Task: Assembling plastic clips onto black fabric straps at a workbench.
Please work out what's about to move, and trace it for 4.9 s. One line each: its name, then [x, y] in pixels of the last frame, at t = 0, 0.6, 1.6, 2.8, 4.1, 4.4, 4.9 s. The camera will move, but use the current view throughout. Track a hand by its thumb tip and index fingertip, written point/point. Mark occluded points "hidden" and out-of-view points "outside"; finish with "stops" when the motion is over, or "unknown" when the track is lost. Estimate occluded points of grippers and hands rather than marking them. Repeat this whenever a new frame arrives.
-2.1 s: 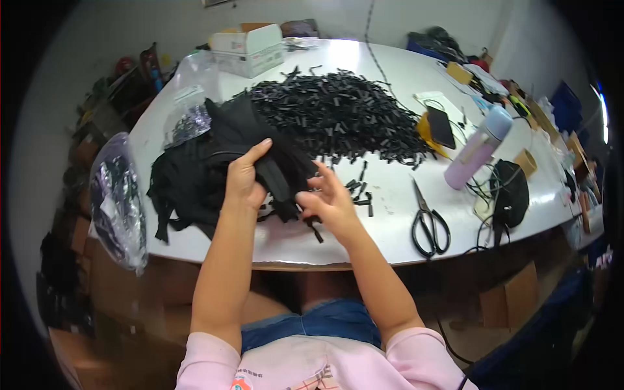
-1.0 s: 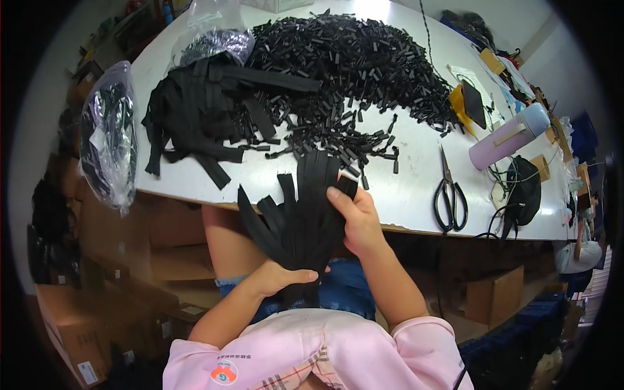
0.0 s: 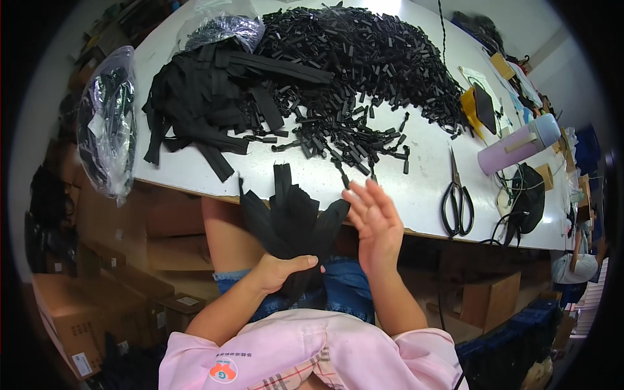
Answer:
bundle of black fabric straps: [294, 232] [291, 230] [293, 224] [305, 223] [314, 232] [314, 240] [285, 216]
left hand: [316, 263]/[321, 241] [308, 240]/[316, 230] [311, 231]/[319, 229] [329, 251]/[333, 249] [314, 228]/[331, 232] [333, 268]/[335, 250] [298, 211]/[300, 183]
right hand: [369, 209]/[369, 183] [326, 243]/[325, 236] [317, 261]/[320, 254] [353, 250]/[347, 235] [320, 225]/[331, 183] [325, 202]/[344, 151] [300, 279]/[291, 233]

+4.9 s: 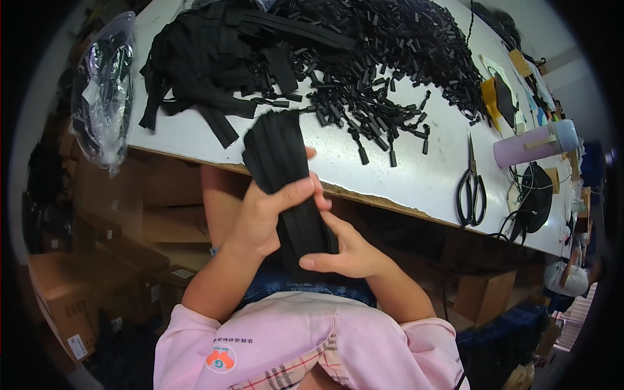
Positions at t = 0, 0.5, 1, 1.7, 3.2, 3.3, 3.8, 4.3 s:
bundle of black fabric straps: [291, 190] [265, 186] [225, 207] [225, 213] [159, 216] [162, 212] [190, 207] [187, 222]
left hand: [307, 185]/[309, 153] [257, 154]/[269, 139] [175, 151]/[178, 138] [225, 197]/[228, 179] [158, 209]/[158, 194] [164, 209]/[165, 193] [198, 202]/[199, 184] [193, 218]/[193, 201]
right hand: [304, 260]/[296, 208] [301, 254]/[287, 238] [357, 284]/[344, 294] [266, 263]/[248, 254] [295, 201]/[297, 195] [294, 201]/[295, 196] [306, 199]/[307, 201] [304, 215]/[299, 210]

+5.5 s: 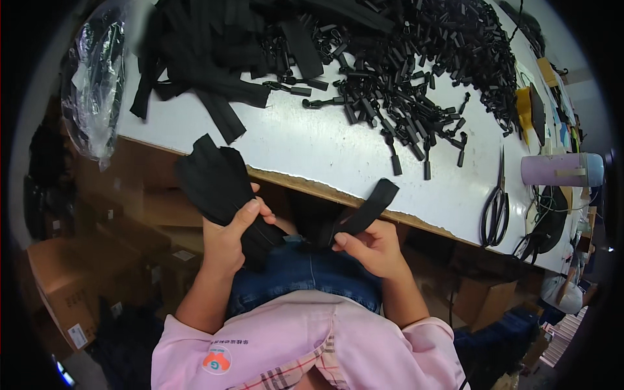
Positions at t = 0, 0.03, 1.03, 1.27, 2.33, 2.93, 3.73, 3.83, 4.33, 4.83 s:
bundle of black fabric straps: [226, 197] [224, 198] [266, 207] [271, 211] [258, 166] [319, 211] [307, 207] [298, 203] [312, 203] [306, 200]
left hand: [258, 203]/[257, 188] [255, 202]/[254, 188] [291, 209]/[296, 200] [266, 220]/[297, 176] [296, 176]/[300, 156] [336, 252]/[342, 209] [325, 240]/[344, 223] [324, 220]/[340, 212] [328, 273]/[341, 224] [331, 233]/[337, 217]
right hand: [337, 242]/[335, 238] [337, 240]/[334, 237] [306, 267]/[345, 203] [292, 272]/[300, 218] [322, 266]/[339, 237] [359, 228]/[395, 170] [363, 225]/[352, 218] [364, 221]/[353, 215] [320, 254]/[316, 232] [402, 179]/[418, 148]

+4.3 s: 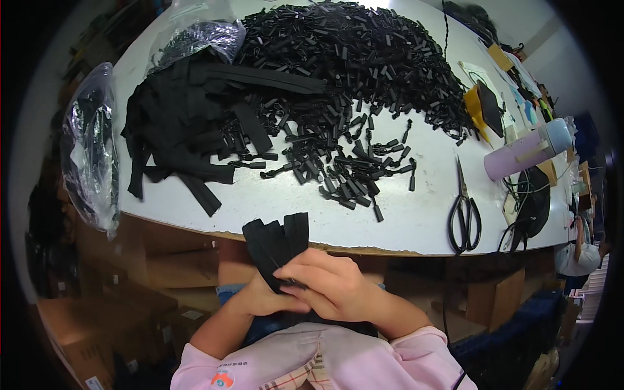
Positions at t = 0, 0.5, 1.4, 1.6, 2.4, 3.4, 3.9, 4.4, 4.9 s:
bundle of black fabric straps: [279, 252] [279, 250] [271, 263] [266, 263] [263, 254] [260, 262] [262, 260] [259, 267] [263, 259]
black plastic clip: hidden hidden [337, 199] [337, 199] [321, 211] [303, 241] [306, 240] [306, 240] [301, 247]
left hand: [302, 304]/[307, 264] [302, 273]/[308, 259] [309, 283]/[305, 265] [307, 278]/[307, 270] [294, 261]/[290, 249] [300, 263]/[298, 246] [302, 268]/[305, 253] [300, 266]/[302, 250] [299, 267]/[298, 258]
right hand: [290, 289]/[282, 272] [357, 217]/[363, 189] [319, 279]/[322, 273] [313, 272]/[314, 273] [330, 233]/[332, 230] [311, 262]/[313, 255] [313, 264]/[315, 263] [310, 268]/[311, 267] [309, 271]/[311, 262]

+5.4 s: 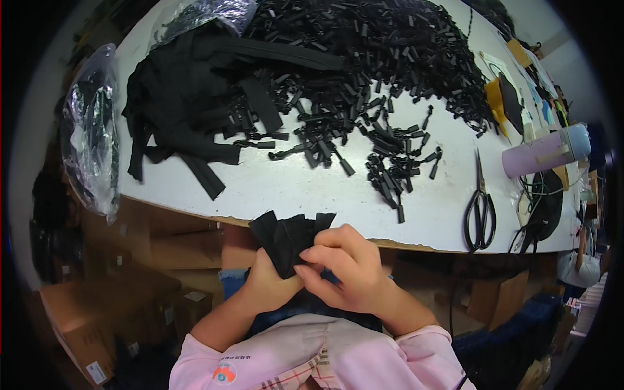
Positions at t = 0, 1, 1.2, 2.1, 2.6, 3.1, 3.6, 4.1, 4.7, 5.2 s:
bundle of black fabric straps: [288, 244] [270, 237] [270, 236] [278, 245] [264, 251] [268, 245] [266, 243] [266, 240] [263, 247] [261, 252]
black plastic clip: hidden hidden [382, 182] [324, 239] [317, 229] [318, 232] [323, 232] [322, 226] [321, 223] [315, 233]
left hand: [317, 264]/[314, 242] [304, 254]/[301, 241] [307, 252]/[302, 235] [319, 256]/[317, 240] [314, 253]/[312, 234] [312, 258]/[314, 241] [312, 256]/[314, 239] [309, 254]/[311, 238] [310, 254]/[309, 235] [307, 255]/[307, 250]
right hand: [305, 266]/[310, 253] [374, 183]/[380, 179] [383, 187]/[389, 183] [334, 249]/[336, 241] [323, 254]/[327, 247] [325, 259]/[327, 255] [327, 255]/[328, 253] [322, 253]/[324, 252] [320, 259]/[319, 253] [318, 259]/[322, 253]

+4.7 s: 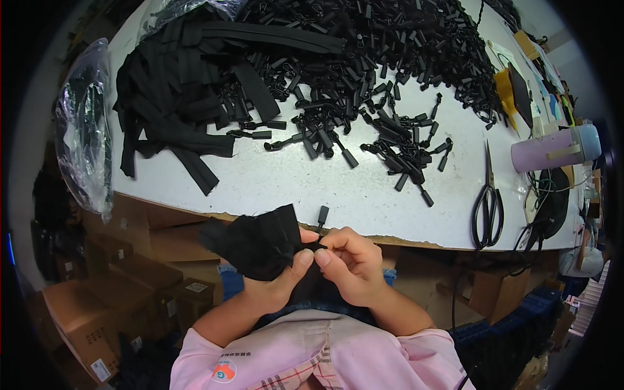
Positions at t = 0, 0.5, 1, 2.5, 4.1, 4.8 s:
bundle of black fabric straps: [259, 246] [258, 251] [282, 231] [264, 244] [269, 248] [262, 257]
black plastic clip: [322, 219] [315, 231] hidden hidden hidden hidden
black plastic clip: hidden hidden hidden [329, 219] [333, 227] [318, 228]
left hand: [310, 253]/[308, 233] [306, 254]/[307, 248] [317, 261]/[318, 227] [317, 251]/[318, 239] [316, 257]/[318, 242] [317, 261]/[315, 244]
right hand: [320, 257]/[319, 251] [319, 259]/[323, 252] [313, 257]/[312, 249] [335, 249]/[330, 241] [328, 255]/[327, 252] [323, 258]/[321, 255]

